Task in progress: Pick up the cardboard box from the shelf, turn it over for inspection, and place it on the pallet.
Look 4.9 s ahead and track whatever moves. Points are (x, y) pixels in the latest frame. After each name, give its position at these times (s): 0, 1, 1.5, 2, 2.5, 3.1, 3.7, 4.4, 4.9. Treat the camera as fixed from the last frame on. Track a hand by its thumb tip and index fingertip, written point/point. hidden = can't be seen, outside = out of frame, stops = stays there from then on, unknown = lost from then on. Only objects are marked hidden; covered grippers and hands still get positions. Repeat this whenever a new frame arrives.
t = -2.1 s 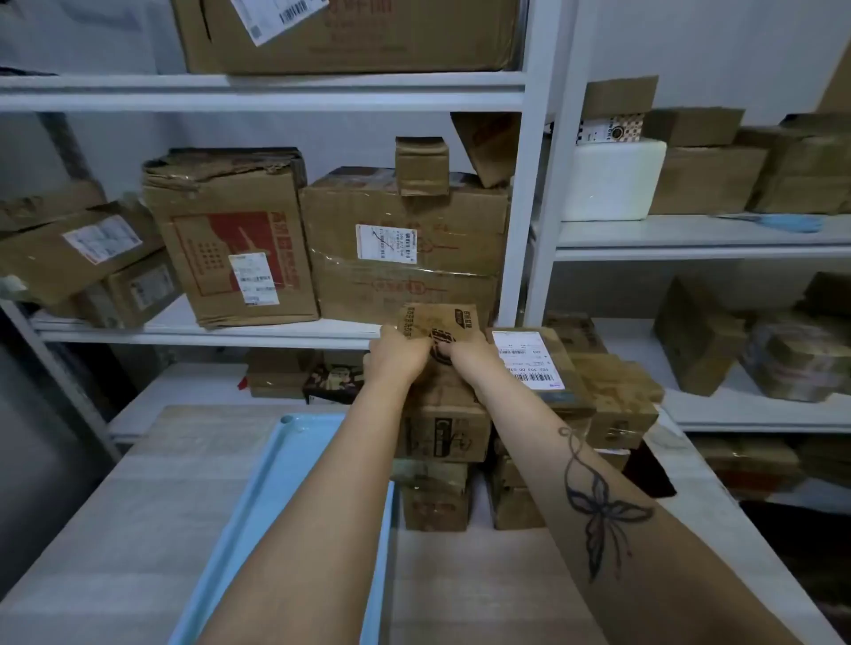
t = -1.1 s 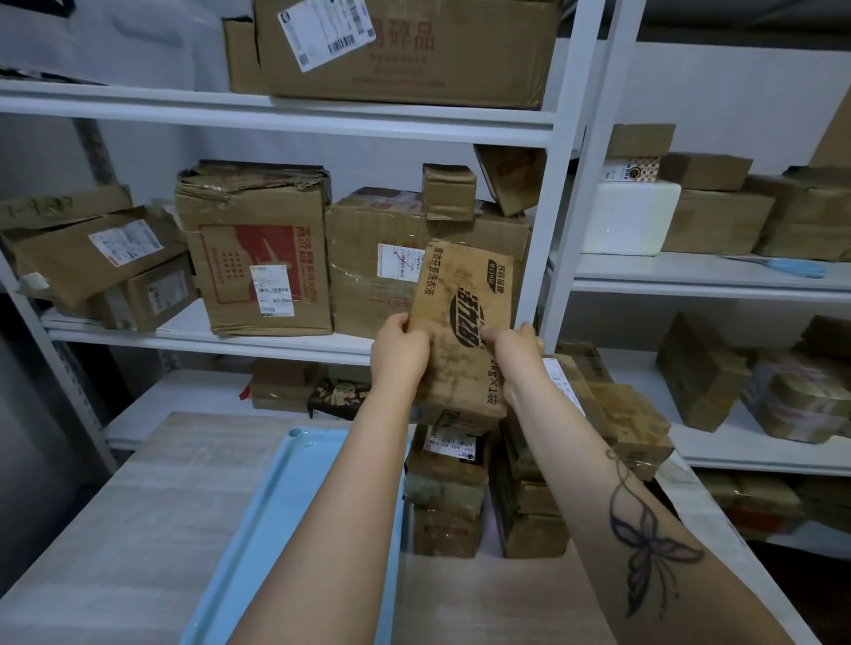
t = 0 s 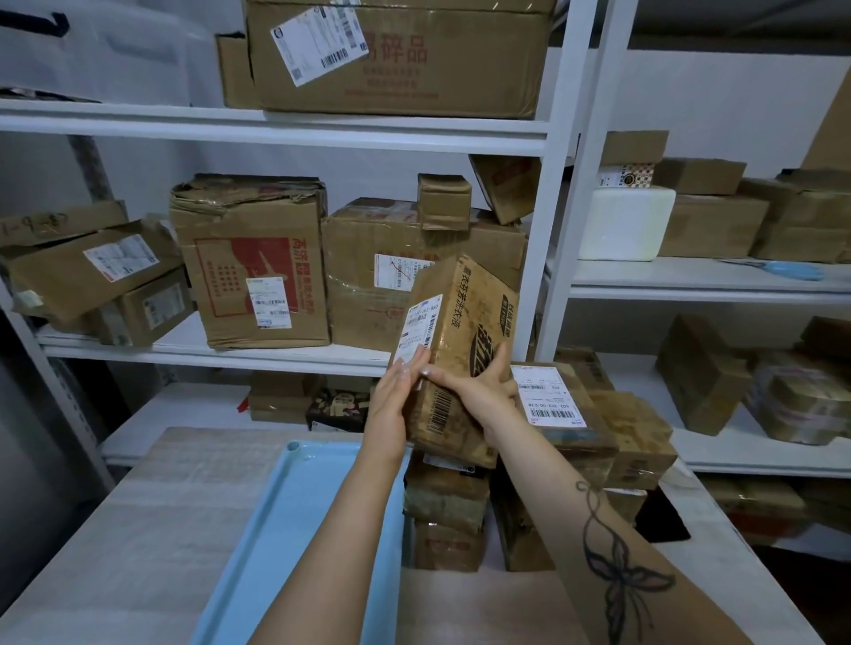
cardboard box with black oval logo: (455, 356) (425, 350) (400, 361) (406, 357) (399, 358) (396, 359) (389, 356) (357, 352) (345, 391)
left hand: (416, 361)/(440, 346) (387, 366)/(404, 375) (384, 389)/(391, 392) (416, 389)/(357, 370) (348, 360)/(351, 394) (365, 365)/(369, 360) (351, 390)/(343, 350) (284, 376)/(319, 381) (260, 356)/(332, 380)
right hand: (420, 365)/(505, 341) (425, 355)/(464, 332) (424, 355)/(429, 341) (396, 360)/(452, 340) (406, 369)/(443, 345) (435, 332)/(425, 336) (461, 272)/(424, 307) (412, 309)/(395, 296) (401, 310)/(384, 334)

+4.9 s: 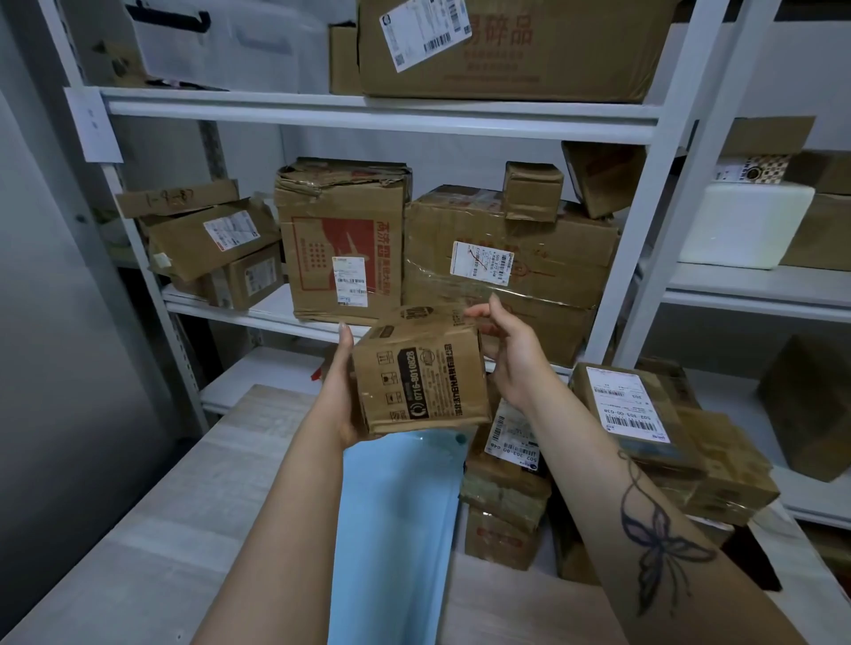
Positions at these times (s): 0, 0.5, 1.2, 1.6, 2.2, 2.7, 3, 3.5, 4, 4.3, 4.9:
cardboard box with black oval logo: (419, 370) (425, 356) (405, 346) (412, 339) (410, 351) (443, 364) (452, 366) (434, 400) (405, 424) (381, 420) (368, 411)
left hand: (345, 327)/(407, 358) (395, 382)/(389, 342) (377, 425)/(342, 325) (410, 410)/(347, 324) (426, 373)/(356, 345) (393, 343)/(389, 311) (390, 358)/(407, 385) (376, 392)/(410, 396) (356, 417)/(387, 422) (341, 421)/(374, 417) (347, 420)/(370, 414)
right hand: (482, 297)/(462, 319) (461, 328)/(468, 315) (450, 307)/(448, 323) (476, 296)/(461, 310) (395, 341)/(449, 321) (483, 343)/(453, 350) (509, 345)/(479, 349) (474, 379)/(451, 406) (441, 383)/(429, 397) (417, 378)/(415, 396) (406, 385)/(407, 405)

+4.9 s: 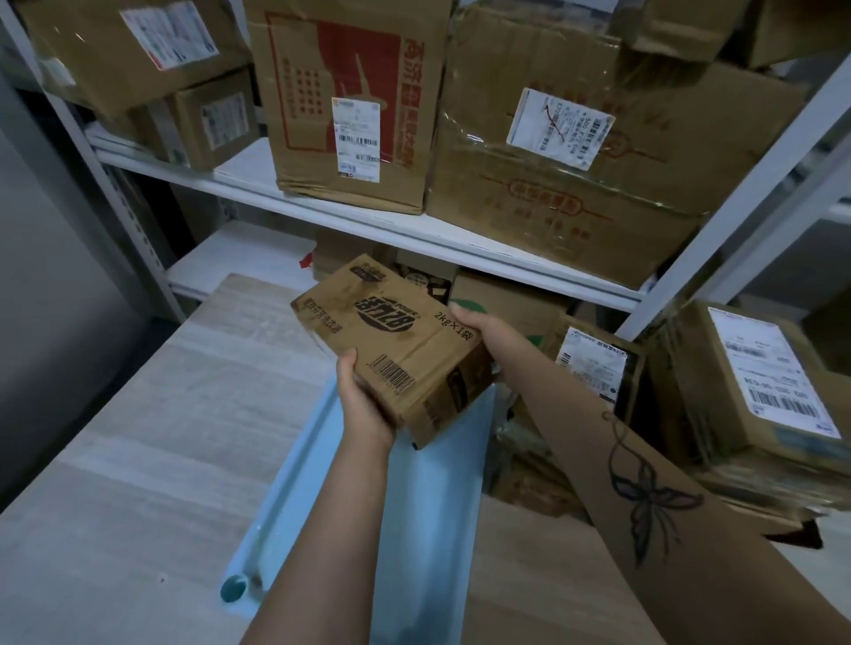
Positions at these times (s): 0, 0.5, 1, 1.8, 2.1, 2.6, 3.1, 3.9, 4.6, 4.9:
cardboard box with black oval logo: (395, 346) (414, 350) (422, 352) (431, 355) (442, 376) stops
small cardboard box with black text stripe: (580, 386) (580, 386) (580, 386) (580, 386) (580, 386) (570, 394) (575, 362) (552, 338) (566, 332) (562, 331)
left hand: (361, 349)/(390, 339) (438, 359)/(425, 377) (448, 380)/(445, 376) (454, 365)/(448, 389) (491, 374)/(498, 400) (582, 413)/(559, 437) (583, 396)/(570, 405) (553, 373)/(528, 353) (602, 360)/(541, 313) (577, 363)/(550, 324)
right hand: (446, 310)/(444, 335) (484, 338)/(493, 312) (473, 367)/(482, 349) (477, 345)/(475, 346) (523, 349)/(539, 311) (571, 388)/(602, 351) (605, 355)/(651, 316) (607, 358)/(582, 359) (618, 336)/(619, 318) (645, 312)/(625, 312)

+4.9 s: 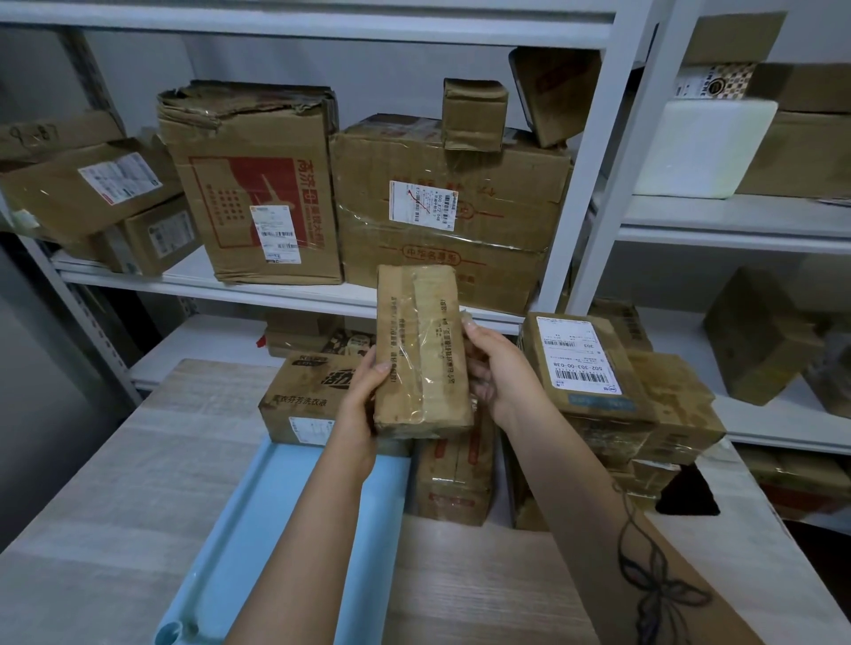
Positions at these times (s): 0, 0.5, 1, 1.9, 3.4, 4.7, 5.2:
small cardboard box with black text stripe: (422, 351) (412, 346) (429, 354) (412, 368) (403, 364) (372, 368) (385, 362)
left hand: (396, 365)/(399, 344) (352, 361)/(391, 348) (357, 353)/(380, 353) (386, 385)/(380, 348) (350, 389)/(362, 355) (316, 367)/(344, 367) (315, 368)/(349, 364)
right hand: (458, 323)/(452, 327) (457, 327)/(429, 345) (450, 332)/(436, 341) (470, 321)/(446, 342) (427, 337)/(423, 338) (410, 349)/(419, 343) (412, 344)/(398, 351)

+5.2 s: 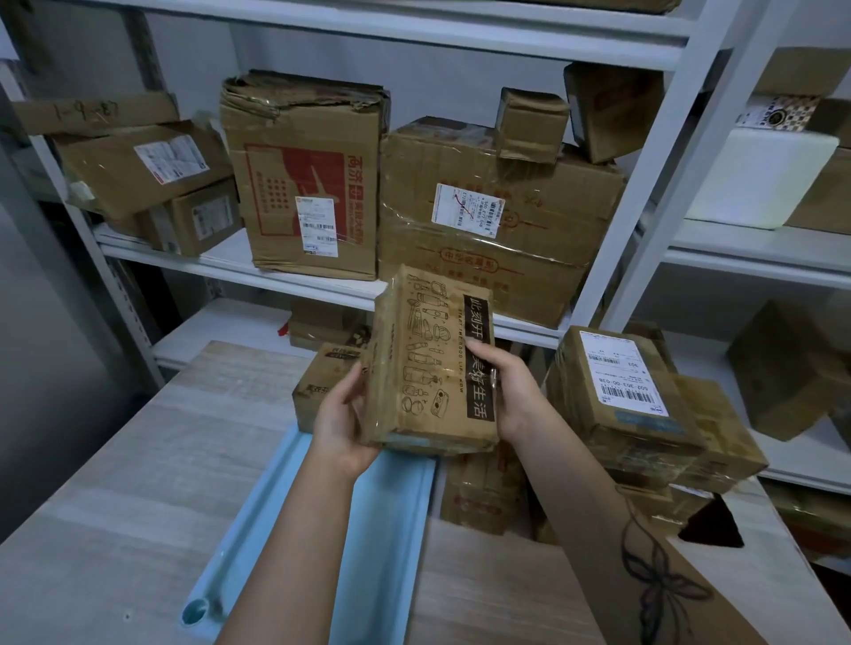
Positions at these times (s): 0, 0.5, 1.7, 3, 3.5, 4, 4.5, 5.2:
small cardboard box with black text stripe: (431, 362) (397, 339) (356, 347) stops
small cardboard box with red print: (481, 484) (481, 484) (481, 484) (484, 453) (483, 441) (484, 388) (461, 350) (456, 357)
left hand: (365, 362)/(397, 361) (367, 362)/(370, 361) (330, 345)/(290, 370) (471, 450)/(460, 452) (489, 464)/(473, 458) (494, 411)/(464, 414) (508, 406)/(422, 382) (422, 400)/(430, 388)
right hand: (463, 346)/(448, 352) (414, 344)/(410, 339) (372, 364)/(381, 368) (480, 435)/(499, 454) (493, 440)/(505, 440) (487, 404)/(500, 388) (494, 383)/(493, 363) (493, 345)/(493, 363)

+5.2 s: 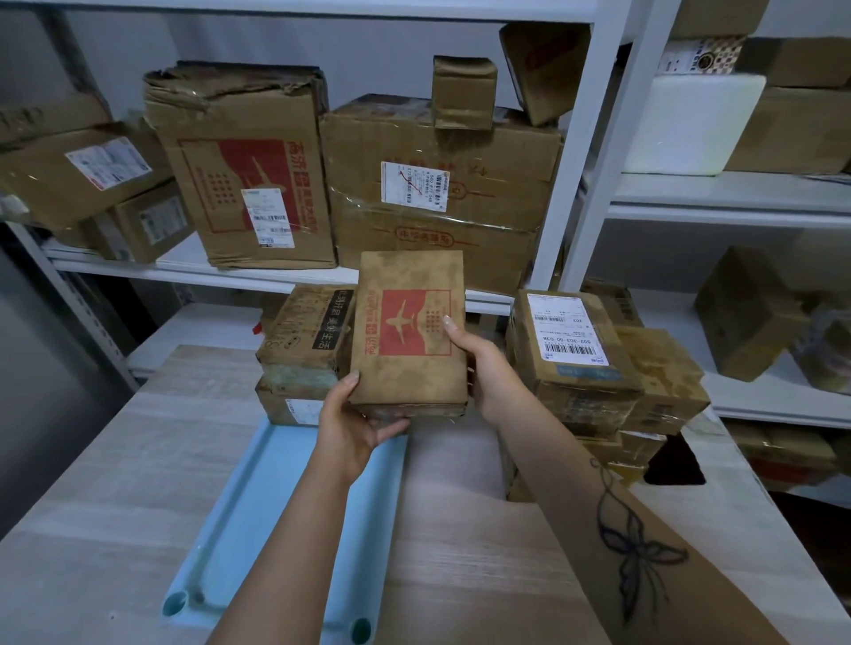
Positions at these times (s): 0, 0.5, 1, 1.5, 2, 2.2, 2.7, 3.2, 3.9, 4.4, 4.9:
small cardboard box with red print: (410, 332) (422, 338) (400, 328) (406, 343) (412, 334) (411, 332) (408, 331) (410, 331) (391, 312) (380, 324) (380, 316)
left hand: (364, 375)/(380, 364) (368, 380)/(381, 347) (328, 323)/(359, 319) (307, 319)/(376, 338) (368, 330)/(394, 343) (377, 350)/(390, 352) (349, 368)/(403, 371) (361, 367)/(398, 364) (431, 352)/(354, 319) (406, 360)/(360, 323) (399, 355)/(359, 320)
right hand: (432, 315)/(445, 334) (437, 333)/(464, 330) (430, 365)/(452, 283) (464, 283)/(452, 298) (461, 302)/(445, 298) (457, 314)/(462, 285) (458, 312)/(450, 305) (478, 319)/(476, 308) (430, 323)/(417, 337) (410, 342)/(402, 337) (407, 321)/(415, 312)

